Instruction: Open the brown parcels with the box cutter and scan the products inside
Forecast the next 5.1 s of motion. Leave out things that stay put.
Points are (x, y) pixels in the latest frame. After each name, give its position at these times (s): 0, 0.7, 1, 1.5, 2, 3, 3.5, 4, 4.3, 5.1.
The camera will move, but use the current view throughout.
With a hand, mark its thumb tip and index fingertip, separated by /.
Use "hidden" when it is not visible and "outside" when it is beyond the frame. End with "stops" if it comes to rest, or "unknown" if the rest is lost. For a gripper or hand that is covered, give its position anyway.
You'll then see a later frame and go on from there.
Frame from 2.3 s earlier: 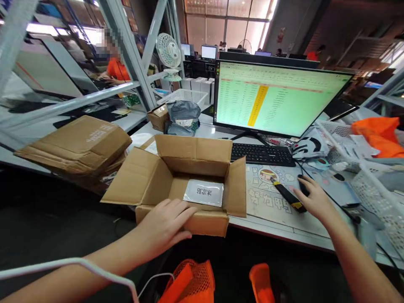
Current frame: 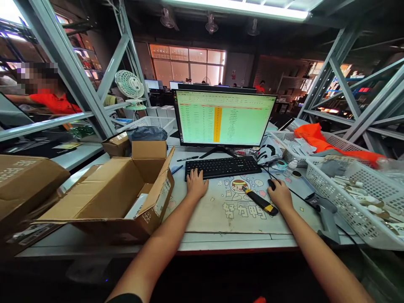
right hand: (271, 187)/(271, 180) (270, 186)/(271, 180) (271, 187)/(271, 180) (271, 187)/(272, 180) (272, 187)/(272, 180) (257, 179)/(254, 174) (245, 173)/(245, 172) (241, 173)/(240, 170) (241, 170)/(242, 169) (237, 174)/(239, 171)

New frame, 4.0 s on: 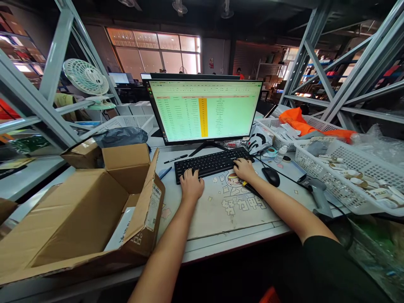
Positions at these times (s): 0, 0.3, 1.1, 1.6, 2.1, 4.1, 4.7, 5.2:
white plastic product packet: (121, 228) (121, 228) (121, 228) (121, 228) (121, 228) (94, 161) (234, 186) (229, 180)
gray barcode scanner: (317, 194) (317, 194) (317, 194) (317, 194) (317, 194) hidden (317, 185) hidden
left hand: (200, 178)/(197, 170) (200, 178)/(197, 171) (200, 178)/(198, 170) (199, 178)/(198, 170) (227, 249)/(229, 247) (86, 160)/(83, 158) (234, 181)/(233, 174) (236, 180)/(223, 168)
right hand: (235, 165)/(234, 162) (235, 162)/(235, 161) (231, 166)/(232, 163) (230, 166)/(232, 164) (232, 166)/(232, 164) (239, 159)/(236, 156) (298, 183)/(302, 184) unknown

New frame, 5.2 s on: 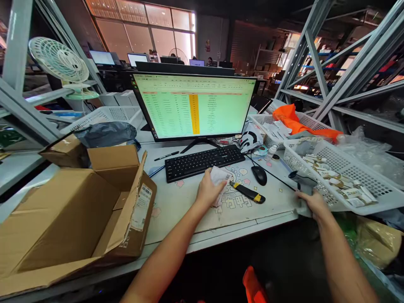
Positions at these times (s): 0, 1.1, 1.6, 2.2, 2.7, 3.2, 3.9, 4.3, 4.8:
white plastic product packet: (219, 180) (220, 181) (218, 205) (219, 208) stops
gray barcode scanner: hidden (278, 204) (293, 183) (300, 194) stops
left hand: (225, 182)/(213, 169) (224, 186)/(215, 172) (226, 197)/(219, 185) (226, 199)/(219, 191) (225, 197)/(219, 191) (224, 196)/(219, 191) (224, 195)/(219, 189) (224, 194)/(219, 190) (225, 197)/(220, 193)

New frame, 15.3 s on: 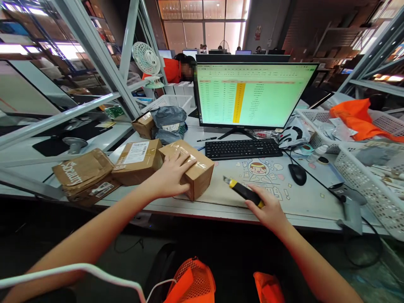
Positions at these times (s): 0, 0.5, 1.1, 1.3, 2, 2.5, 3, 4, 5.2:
yellow and black box cutter: (245, 193) (216, 191) (215, 187) (212, 186) (259, 190) (239, 200) (234, 205) (276, 199) (320, 177)
taped brown parcel with white label: (187, 168) (184, 167) (183, 166) (183, 165) (173, 162) (196, 169) (213, 171) (218, 178) (229, 181)
left hand: (190, 181)/(197, 160) (193, 182)/(189, 160) (194, 183)/(188, 160) (193, 183)/(189, 161) (162, 169)/(158, 166) (175, 148)/(175, 143) (214, 199)/(211, 175) (205, 178)/(201, 164) (217, 201)/(215, 193)
right hand: (248, 200)/(247, 186) (224, 198)/(220, 187) (221, 196)/(218, 186) (222, 192)/(218, 182) (262, 198)/(263, 190) (246, 208)/(244, 197) (242, 215)/(240, 203) (283, 211)/(281, 198) (315, 183)/(322, 179)

